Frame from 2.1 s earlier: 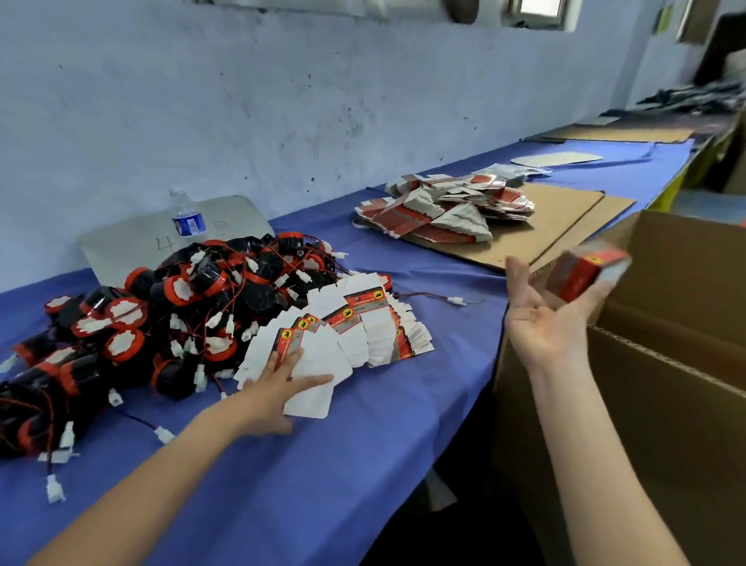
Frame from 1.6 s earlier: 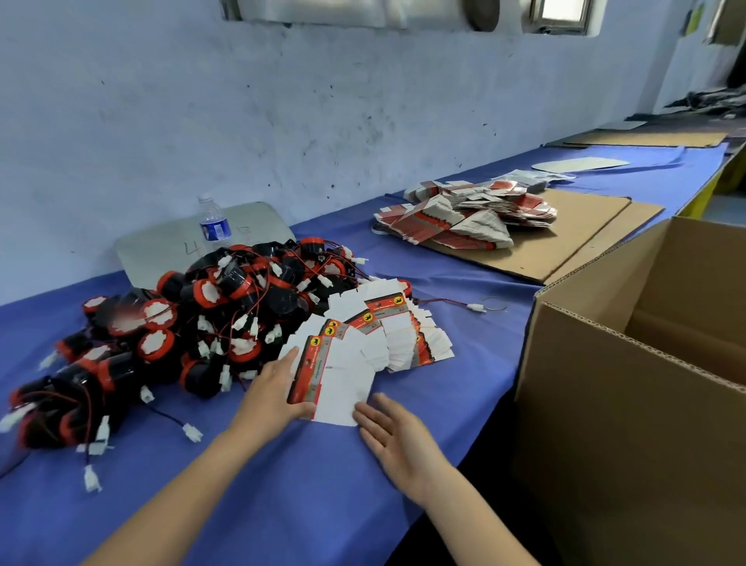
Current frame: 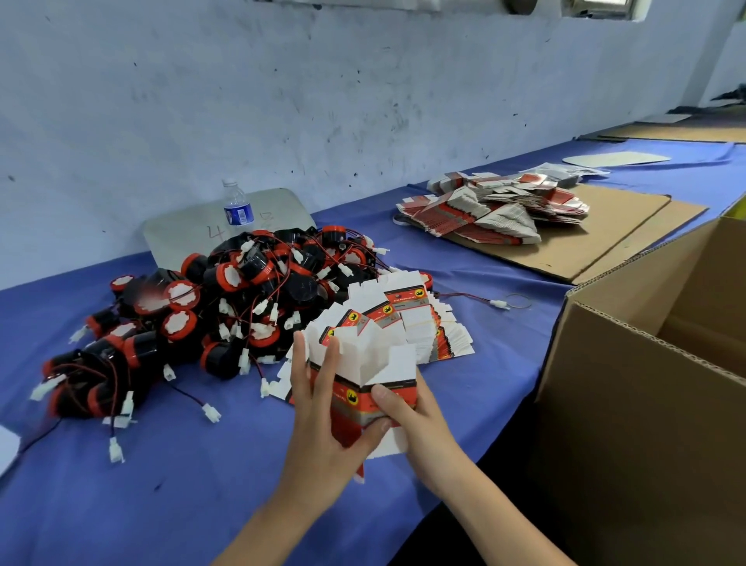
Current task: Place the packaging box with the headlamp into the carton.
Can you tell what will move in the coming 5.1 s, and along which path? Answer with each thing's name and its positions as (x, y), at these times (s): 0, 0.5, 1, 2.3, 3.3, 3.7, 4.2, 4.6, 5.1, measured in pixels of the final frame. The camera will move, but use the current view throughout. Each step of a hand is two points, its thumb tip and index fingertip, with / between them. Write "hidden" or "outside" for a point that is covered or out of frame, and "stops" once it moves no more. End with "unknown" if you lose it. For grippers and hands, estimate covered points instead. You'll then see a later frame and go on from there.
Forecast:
red and white packaging box: (364, 391) (371, 413) (363, 416) (370, 436) (348, 448) (358, 420) (355, 432) stops
black and red headlamp: (220, 357) (220, 357) (220, 357) (220, 357) (220, 357) (220, 361) (217, 344) (332, 395) (352, 403)
left hand: (390, 413)/(336, 335) (379, 427)/(380, 380) (372, 439)/(340, 357) (393, 447)/(381, 430) (376, 483)/(341, 399) (247, 363)/(203, 342) (228, 342)/(203, 335) (360, 427)/(337, 376) (371, 424)/(361, 367)
right hand: (363, 388)/(367, 349) (393, 371)/(372, 348) (377, 389)/(365, 348) (375, 390)/(364, 356) (354, 445)/(327, 391) (365, 428)/(295, 397) (361, 415)/(344, 383) (359, 345)/(348, 329) (466, 340)/(464, 324)

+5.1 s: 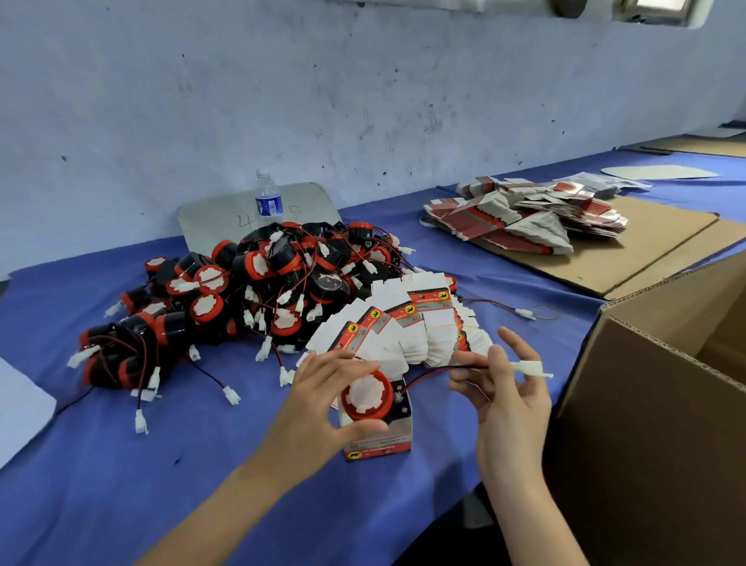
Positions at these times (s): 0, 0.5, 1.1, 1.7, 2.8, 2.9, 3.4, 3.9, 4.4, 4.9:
red and white packaging box: (377, 428) (378, 428) (376, 417) (369, 414) (373, 414) (373, 414) (372, 411) (371, 412) (363, 415) (355, 411)
black and red headlamp: (372, 398) (367, 408) (372, 417) (363, 411) hidden hidden hidden hidden hidden hidden
left hand: (390, 421)/(382, 363) (381, 427)/(379, 375) (375, 429)/(374, 419) (386, 438)/(382, 414) (372, 430)/(385, 397) (374, 427)/(384, 395) (373, 430)/(391, 397) (356, 424)/(385, 397) (356, 422)/(360, 412) (336, 413)/(347, 402)
right hand: (492, 346)/(491, 329) (443, 378)/(416, 390) (402, 386)/(409, 376) (390, 391)/(402, 390) (390, 412)/(391, 366) (395, 422)/(397, 386) (397, 404)/(388, 404) (364, 355)/(351, 362) (358, 400)/(347, 385) (360, 415)/(347, 394)

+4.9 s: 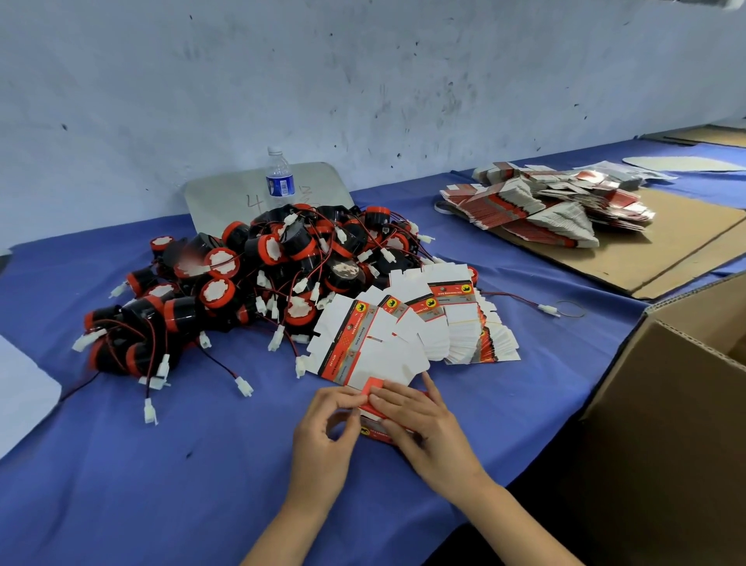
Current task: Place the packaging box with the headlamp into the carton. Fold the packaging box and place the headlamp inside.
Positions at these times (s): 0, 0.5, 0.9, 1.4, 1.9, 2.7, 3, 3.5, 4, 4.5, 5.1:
red and white packaging box: (379, 412) (383, 416) (389, 415) (389, 416) (391, 415) (443, 409) outside hidden hidden hidden hidden
red and white packaging box: (352, 342) (352, 342) (352, 342) (352, 342) (352, 342) (352, 342) (352, 342) (352, 342) (369, 338) (366, 359) (356, 346)
left hand: (356, 411)/(368, 401) (361, 413)/(371, 402) (365, 422)/(380, 417) (367, 424)/(381, 425) (373, 434)/(373, 433) (360, 422)/(342, 368) (371, 429)/(364, 372) (390, 396)/(361, 343) (379, 391)/(357, 338) (369, 386)/(336, 328) (314, 345)/(298, 318)
right hand: (383, 415)/(368, 392) (389, 413)/(369, 397) (395, 415)/(377, 406) (391, 421)/(373, 403) (400, 430)/(375, 409) (442, 411)/(450, 392) outside/(689, 261) (457, 363)/(463, 343) (363, 339)/(393, 308) (385, 333)/(410, 321) (381, 336)/(403, 319)

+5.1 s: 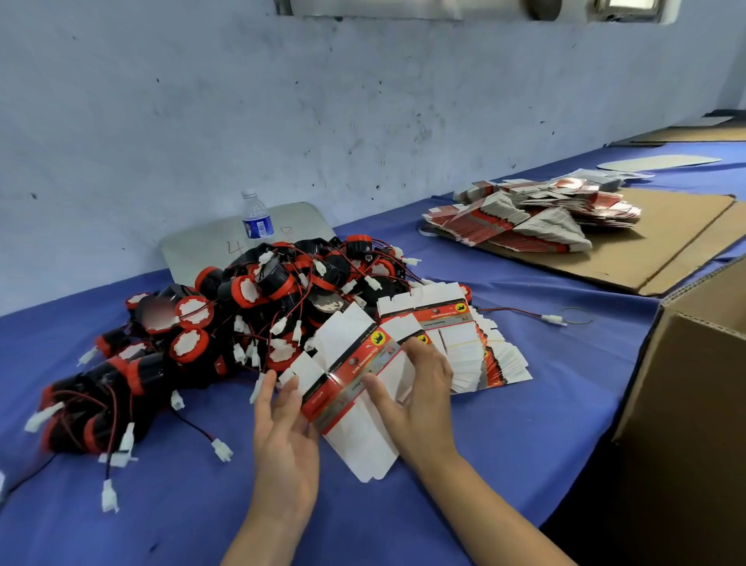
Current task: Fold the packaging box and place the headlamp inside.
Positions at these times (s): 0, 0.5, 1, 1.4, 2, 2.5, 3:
red and white packaging box: (347, 385) (331, 399) (351, 405) (353, 408) (356, 427) (365, 432) (365, 436)
left hand: (294, 391)/(276, 362) (347, 428)/(272, 361) (337, 408)/(288, 341) (347, 412)/(339, 370) (355, 403)/(360, 385) (372, 410)/(374, 397) (350, 410)/(367, 395)
right hand: (369, 370)/(393, 348) (327, 433)/(348, 361) (356, 392)/(353, 358) (352, 403)/(347, 368) (365, 393)/(357, 344) (371, 385)/(361, 350) (370, 380)/(353, 363)

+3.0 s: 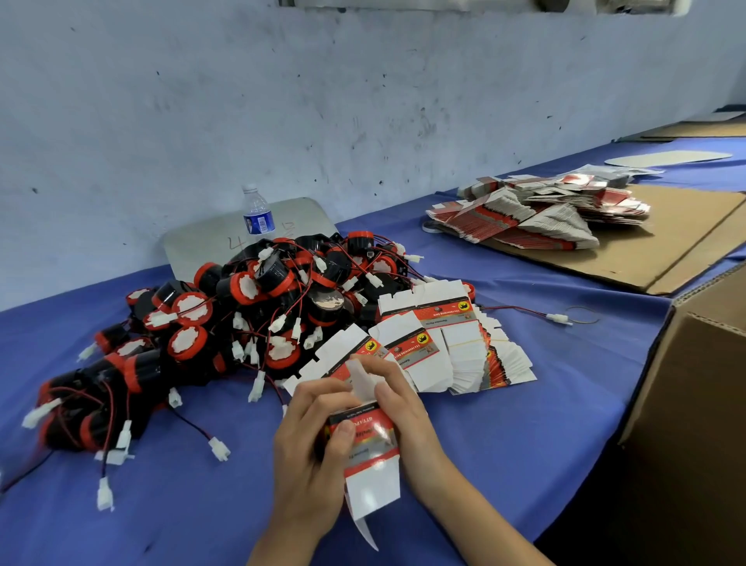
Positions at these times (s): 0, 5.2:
red and white packaging box: (364, 438) (378, 421)
left hand: (347, 412)/(366, 396) (347, 407)/(353, 404)
right hand: (369, 381)/(352, 362) (374, 384)/(370, 353)

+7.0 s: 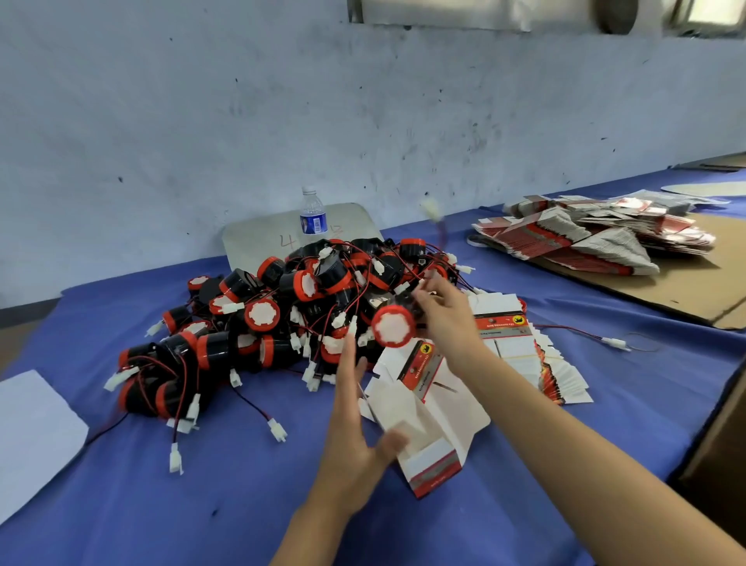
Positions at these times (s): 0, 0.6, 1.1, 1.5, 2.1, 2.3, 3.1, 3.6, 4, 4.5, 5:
red and white packaging box: (417, 441) (438, 448) (405, 437) (406, 420) (421, 421) (422, 420) (428, 417) (431, 407) (421, 399) (410, 404) (408, 411)
black and red headlamp: (396, 323) (428, 432) (409, 430) (410, 423) (416, 420) (417, 420) (425, 420) (430, 415) (433, 410) hidden hidden
left hand: (412, 421)/(357, 332) (458, 463)/(392, 352) (392, 394)/(386, 361) (440, 446)/(358, 354) (416, 411)/(366, 357) (417, 402)/(356, 350) (452, 444)/(383, 357) (454, 438)/(381, 356) (434, 423)/(419, 364) (421, 419)/(410, 374) (441, 436)/(399, 378)
right hand: (416, 291)/(414, 299) (431, 379)/(433, 381) (429, 397)/(427, 398) (436, 400)/(428, 397) (412, 334)/(399, 296) (444, 340)/(440, 294) (470, 436)/(450, 388) (451, 405)/(456, 403) (444, 382)/(442, 360) (430, 415)/(417, 387) (430, 412)/(423, 414)

